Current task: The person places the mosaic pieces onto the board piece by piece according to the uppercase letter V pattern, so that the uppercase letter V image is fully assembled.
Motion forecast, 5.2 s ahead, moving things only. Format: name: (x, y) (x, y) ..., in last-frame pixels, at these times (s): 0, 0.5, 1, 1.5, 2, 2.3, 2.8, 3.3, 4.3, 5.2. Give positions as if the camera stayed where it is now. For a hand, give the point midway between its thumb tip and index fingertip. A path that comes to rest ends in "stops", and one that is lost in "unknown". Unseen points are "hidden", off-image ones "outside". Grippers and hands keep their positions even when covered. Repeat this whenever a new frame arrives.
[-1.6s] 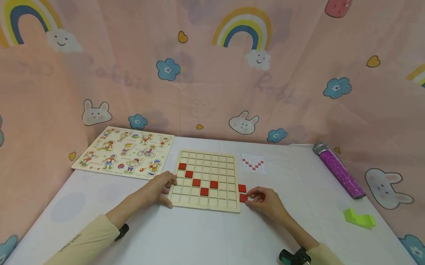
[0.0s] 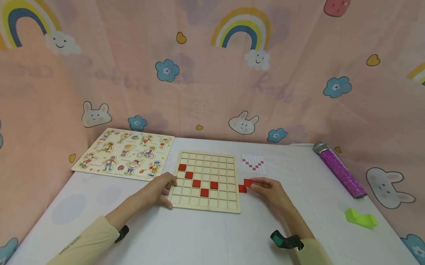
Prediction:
red square mosaic tile: (248, 183) (239, 177) (230, 177) (226, 179) stops
red square mosaic tile: (242, 189) (242, 189) (242, 189) (242, 189) (242, 189) (242, 189) (242, 189) (242, 189) (246, 181) (242, 172)
right hand: (256, 182) (248, 175) (238, 175) (234, 177) (235, 175) (234, 175) (238, 175) (252, 183) (256, 178) (251, 169)

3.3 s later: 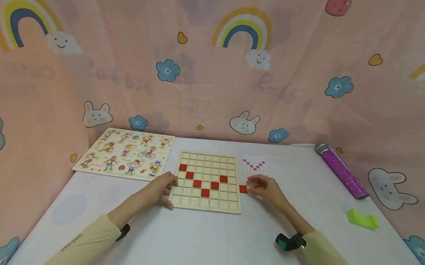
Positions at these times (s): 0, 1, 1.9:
red square mosaic tile: (243, 189) (247, 181) (243, 172)
right hand: (253, 184) (257, 178) (252, 169)

